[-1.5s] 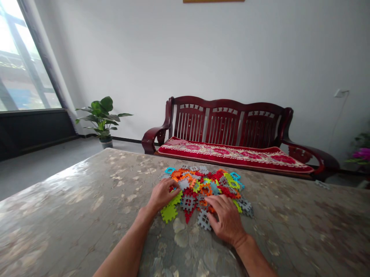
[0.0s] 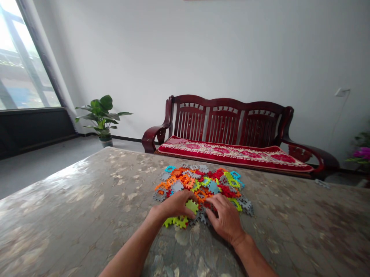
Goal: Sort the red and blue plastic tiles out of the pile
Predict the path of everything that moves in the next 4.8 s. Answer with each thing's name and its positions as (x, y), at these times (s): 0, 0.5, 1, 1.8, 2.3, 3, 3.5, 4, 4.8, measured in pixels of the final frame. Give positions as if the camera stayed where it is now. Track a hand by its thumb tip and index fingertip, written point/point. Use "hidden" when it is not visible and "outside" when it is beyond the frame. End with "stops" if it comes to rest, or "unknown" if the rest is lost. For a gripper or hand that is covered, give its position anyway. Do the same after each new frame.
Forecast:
lime green perforated tile: (192, 206) (191, 215) (193, 218) (201, 210) (204, 213) (205, 210) (195, 186) (186, 183) (173, 178)
grey perforated tile: (203, 218) (203, 218) (206, 217) (207, 223) (197, 228) stops
left hand: (193, 218)/(196, 202) (186, 233)/(197, 208) (188, 238)/(196, 210) (199, 220)/(198, 208) (202, 220)/(201, 204) (204, 221)/(203, 205) (195, 195)/(193, 188) unknown
right hand: (209, 210)/(206, 202) (207, 212)/(205, 203) (205, 223)/(203, 201) (209, 230)/(206, 197) (207, 234)/(205, 203) (205, 226)/(203, 202) (208, 210)/(207, 192) (207, 211)/(200, 198) (201, 215)/(196, 202)

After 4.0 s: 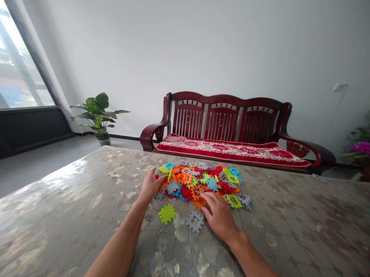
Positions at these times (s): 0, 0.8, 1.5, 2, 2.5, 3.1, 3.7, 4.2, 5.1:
lime green perforated tile: (185, 180) (172, 175) (172, 175) (172, 175) (172, 175) hidden hidden hidden hidden
solid lime green tile: (167, 214) (167, 217) (183, 216) (196, 222) (195, 202) (188, 183) (172, 173) (169, 186) (169, 186)
grey perforated tile: (195, 222) (195, 222) (195, 222) (196, 234) hidden hidden hidden hidden hidden
right hand: (206, 208)/(199, 195) (201, 211)/(195, 199) (202, 212)/(199, 201) (202, 209)/(201, 204) (211, 197)/(207, 195) (219, 193)/(213, 191) (221, 193)/(225, 179) (220, 190)/(220, 182) (218, 172)/(217, 165)

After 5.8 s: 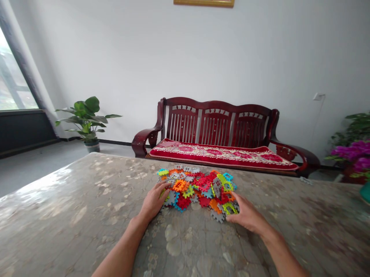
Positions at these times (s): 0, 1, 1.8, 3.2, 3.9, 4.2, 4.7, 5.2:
lime green frame tile: (230, 209) (224, 199) (232, 196) (197, 214) stops
solid grey tile: (218, 215) (218, 215) (218, 215) (218, 215) (214, 215) (213, 211) (214, 201) (204, 175)
right hand: (230, 215)/(230, 192) (231, 207)/(227, 195) (236, 200)/(234, 196) (220, 203)/(223, 197) (216, 218)/(214, 202) (216, 213)/(212, 204) (224, 207)/(214, 201) (209, 180)/(202, 173)

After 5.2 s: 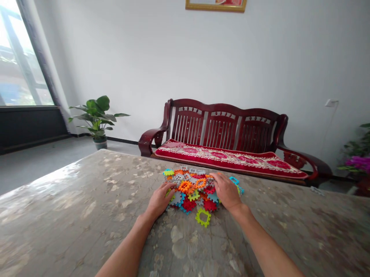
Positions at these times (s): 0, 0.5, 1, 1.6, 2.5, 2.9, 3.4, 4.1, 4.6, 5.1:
lime green frame tile: (203, 218) (203, 218) (202, 217) (196, 201) (192, 194) stops
red frame tile: hidden hidden hidden hidden hidden hidden (230, 207) (232, 215) (231, 225) (231, 225)
bunch of blue and green tiles: hidden hidden hidden hidden (231, 185) (231, 185) (234, 189) (240, 199) (237, 201) (236, 202)
left hand: (174, 190)/(177, 185) (174, 190)/(177, 186) (174, 190)/(177, 185) (174, 190)/(177, 185) (167, 186)/(169, 182) stops
right hand: (216, 183)/(209, 175) (214, 184)/(208, 174) (204, 223)/(204, 221) (200, 210)/(199, 211) (252, 192)/(254, 188) (231, 182)/(230, 177) (232, 190)/(232, 188) (240, 209)/(235, 193) (242, 206)/(238, 197) (241, 205)/(239, 200)

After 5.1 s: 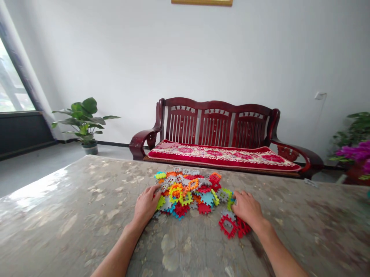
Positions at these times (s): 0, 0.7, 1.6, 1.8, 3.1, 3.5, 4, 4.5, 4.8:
red frame tile: (228, 225) (228, 225) (228, 225) (228, 225) (228, 226) (230, 217) (245, 238) (245, 235) (238, 213)
bunch of blue and green tiles: (231, 202) (233, 201) (219, 189) (190, 187) (166, 182) stops
right hand: (237, 204)/(234, 198) (239, 205)/(236, 200) (220, 193)/(219, 187) (195, 189)/(193, 183) (230, 226)/(228, 211) (230, 217)/(228, 210) (249, 238)/(237, 225) (247, 238)/(240, 225) (237, 213)/(237, 209)

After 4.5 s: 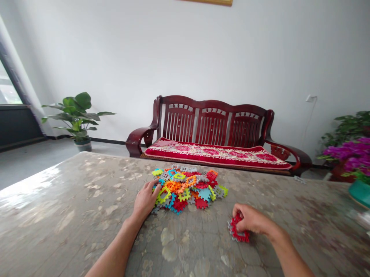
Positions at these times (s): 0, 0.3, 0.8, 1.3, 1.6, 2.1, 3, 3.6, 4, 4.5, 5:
red frame tile: (239, 228) (233, 208) (226, 199) (223, 198) (224, 198) (228, 194) (188, 187) (170, 237) stops
left hand: (158, 185)/(159, 181) (159, 185)/(159, 181) (159, 185)/(159, 181) (158, 185)/(159, 181) (158, 185)/(159, 181) (158, 185)/(159, 181) (158, 184)/(160, 181) (163, 188)/(164, 178) (168, 194)/(169, 183) (159, 186)/(163, 182) (155, 184)/(154, 179)
right hand: (241, 231)/(235, 219) (232, 208)/(232, 204) (224, 195)/(225, 186) (221, 196)/(223, 189) (222, 195)/(222, 190) (227, 192)/(228, 189) (190, 185)/(188, 178) (201, 191)/(197, 187) (209, 195)/(209, 187) (208, 193)/(208, 191) (212, 190)/(211, 189)

